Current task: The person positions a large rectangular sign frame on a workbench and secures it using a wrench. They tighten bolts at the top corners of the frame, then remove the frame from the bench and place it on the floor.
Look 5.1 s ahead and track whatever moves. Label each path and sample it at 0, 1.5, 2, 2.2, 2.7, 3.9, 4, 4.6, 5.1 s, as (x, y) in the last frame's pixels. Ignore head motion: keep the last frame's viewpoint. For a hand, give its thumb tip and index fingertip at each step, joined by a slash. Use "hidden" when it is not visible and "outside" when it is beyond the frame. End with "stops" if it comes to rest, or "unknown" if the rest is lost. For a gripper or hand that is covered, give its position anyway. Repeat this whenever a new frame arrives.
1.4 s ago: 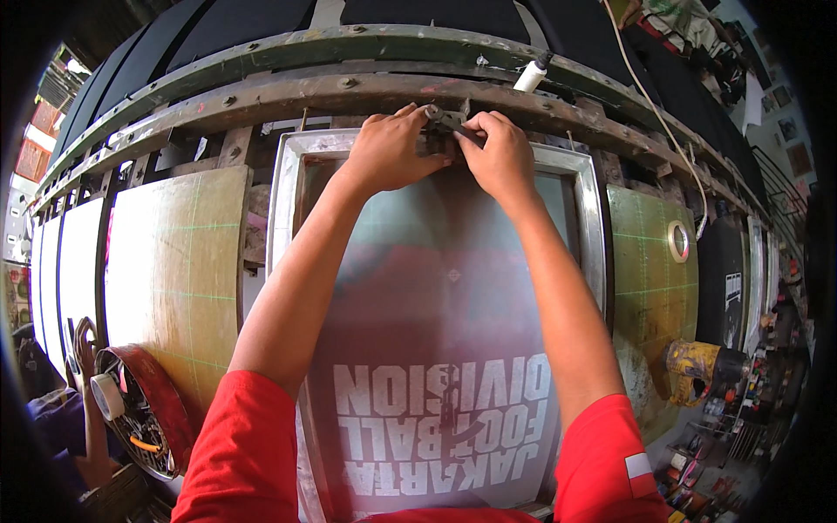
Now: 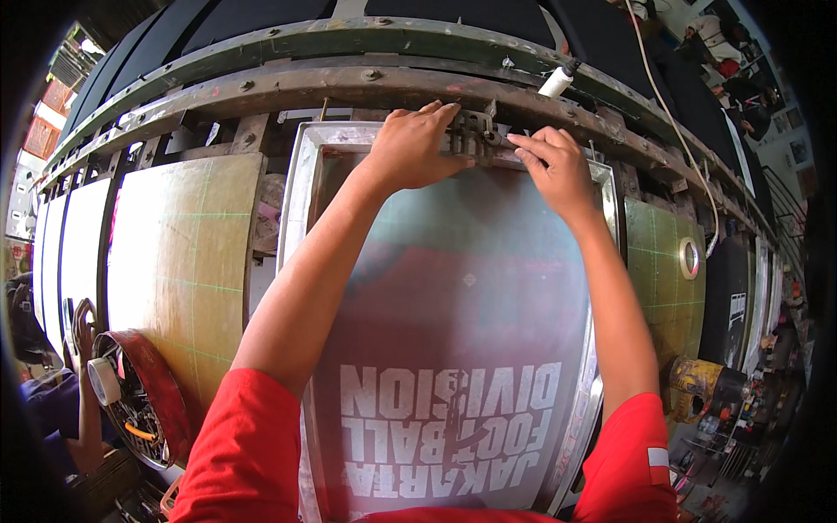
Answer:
metal wrench: (510, 146) (521, 133) (490, 160) (526, 153) (466, 114) (502, 132) (502, 131) (489, 146) (502, 134)
left hand: (466, 163)/(450, 104) (463, 162)/(451, 101) (465, 160)/(450, 101) (464, 162)/(448, 101) (464, 161)/(450, 123) unknown
right hand: (518, 152)/(513, 139) (524, 135)/(513, 122) (494, 176)/(502, 155) (522, 166)/(529, 143) (471, 130)/(465, 111) (499, 141)/(492, 126) (499, 140)/(491, 125) (498, 161)/(492, 140) (512, 138)/(494, 126)

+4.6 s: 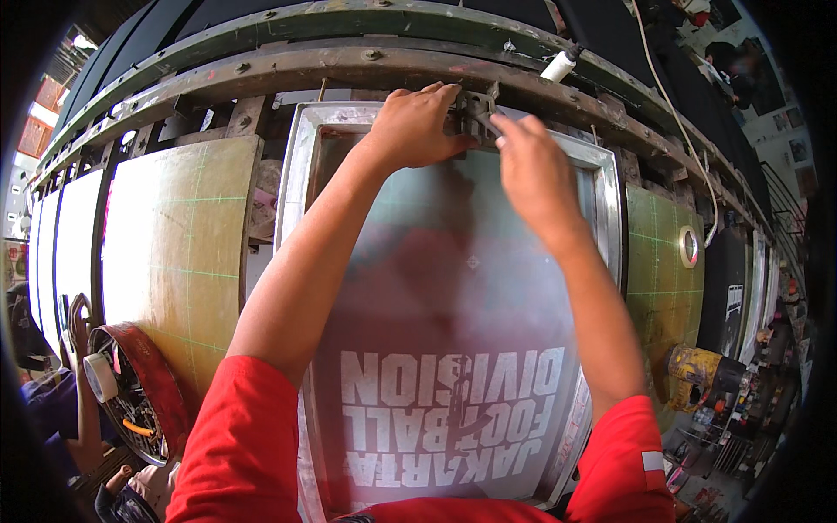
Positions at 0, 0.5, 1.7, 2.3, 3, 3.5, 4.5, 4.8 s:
metal wrench: (494, 128) (507, 117) (531, 129) (518, 134) (534, 132) (526, 118) (536, 131) (527, 123)
right hand: (504, 144)/(497, 122) (518, 121)/(499, 108) (537, 138)/(530, 118) (525, 143)/(516, 126) (541, 140)/(533, 124) (531, 123)/(520, 110) (552, 143)/(541, 124) (549, 131)/(530, 116)

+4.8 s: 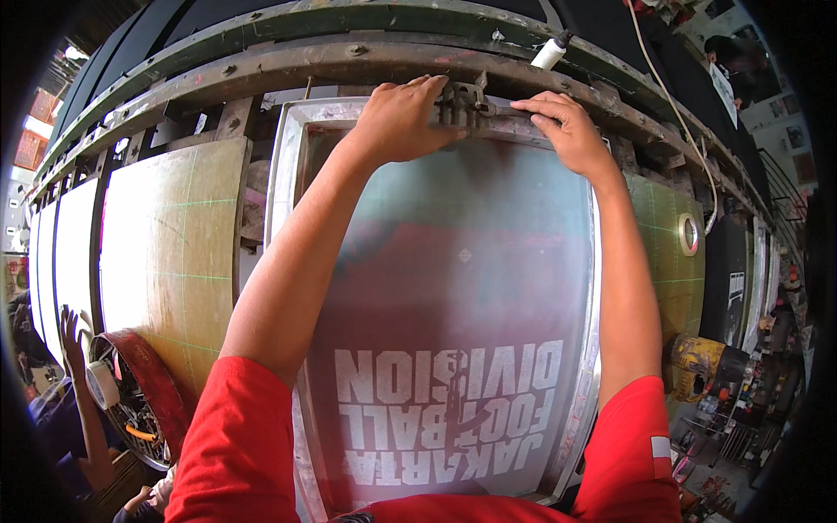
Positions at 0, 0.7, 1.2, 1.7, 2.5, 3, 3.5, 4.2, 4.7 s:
metal wrench: (514, 112) (506, 122) (487, 126) (497, 132) (516, 136) (494, 112) (471, 132) (506, 123) (491, 110)
right hand: (537, 119)/(517, 105) (519, 131)/(505, 115) (501, 162)/(502, 133) (512, 150)/(503, 128) (516, 147)/(514, 126) (508, 120)/(493, 106) (475, 145)/(474, 123) (513, 131)/(504, 113) (504, 119)/(488, 104)

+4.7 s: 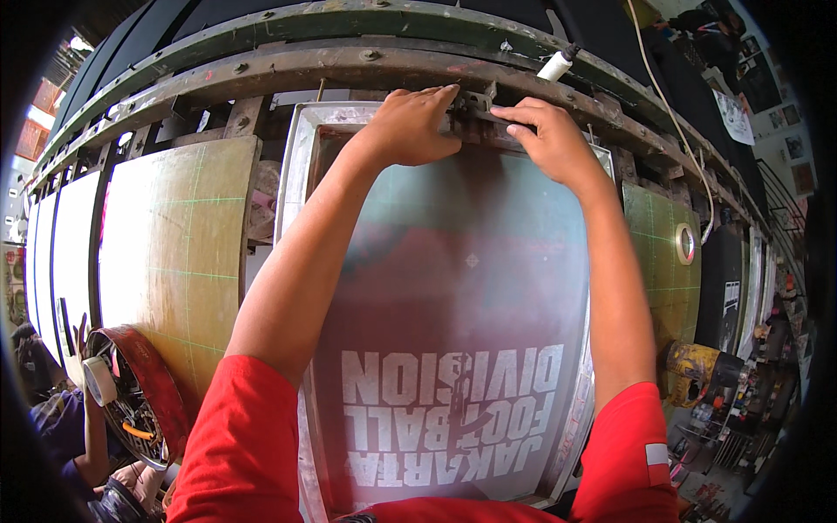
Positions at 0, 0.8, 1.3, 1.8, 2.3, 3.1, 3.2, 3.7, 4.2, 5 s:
metal wrench: (500, 119) (481, 130) (477, 138) (475, 142) (470, 143) (514, 126) (514, 122) (509, 127) (504, 136) (504, 137)
left hand: (451, 141)/(451, 83) (450, 141)/(452, 83) (451, 140)/(450, 82) (443, 140)/(450, 83) (430, 134)/(439, 80) (443, 141)/(445, 82) stops
right hand: (512, 129)/(497, 113) (479, 175)/(490, 129) (459, 184)/(478, 144) (454, 192)/(467, 148) (453, 188)/(469, 144) (531, 136)/(521, 122) (532, 131)/(518, 117) (526, 146)/(519, 126) (506, 175)/(517, 142) (502, 180)/(517, 146)

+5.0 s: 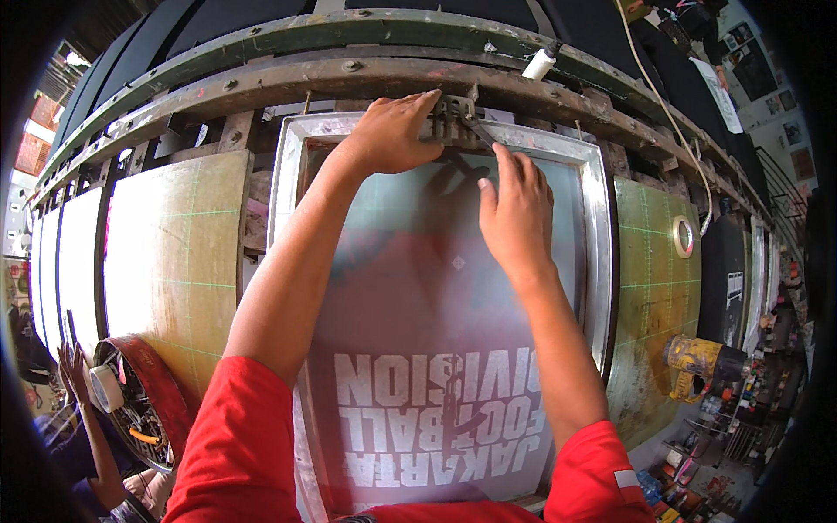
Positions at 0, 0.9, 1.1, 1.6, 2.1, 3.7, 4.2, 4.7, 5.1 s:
metal wrench: (488, 139) (489, 142) (491, 143) (490, 144) (491, 145) (468, 150) (506, 134) (496, 144) (486, 145)
right hand: (488, 181)/(501, 147) (485, 187)/(496, 153) (484, 189)/(495, 155) (476, 192)/(488, 165) (469, 194)/(483, 181) (482, 168)/(482, 147) (526, 145)/(513, 130) (506, 162)/(501, 143) (499, 162)/(499, 145)

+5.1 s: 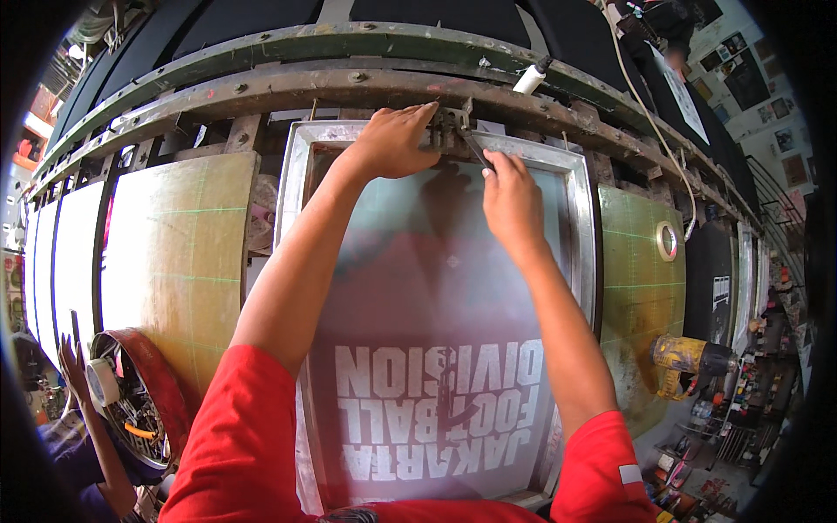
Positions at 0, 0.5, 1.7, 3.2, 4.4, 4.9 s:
metal wrench: (479, 153) (477, 149) (582, 418) (573, 433) (588, 434) (594, 425)
aluminium screen-printing frame with lettering: (441, 293) (441, 293) (441, 293) (424, 307) (441, 313) (449, 303)
left hand: (433, 153)/(431, 101) (434, 157)/(433, 102) (289, 458)/(265, 433) (308, 462)/(300, 456) (308, 465)/(300, 456) (315, 463)/(306, 456)
right hand: (491, 169)/(491, 153) (482, 176)/(491, 151) (580, 428)/(578, 426) (565, 444)/(552, 447) (578, 446)/(572, 433) (582, 436)/(574, 425)

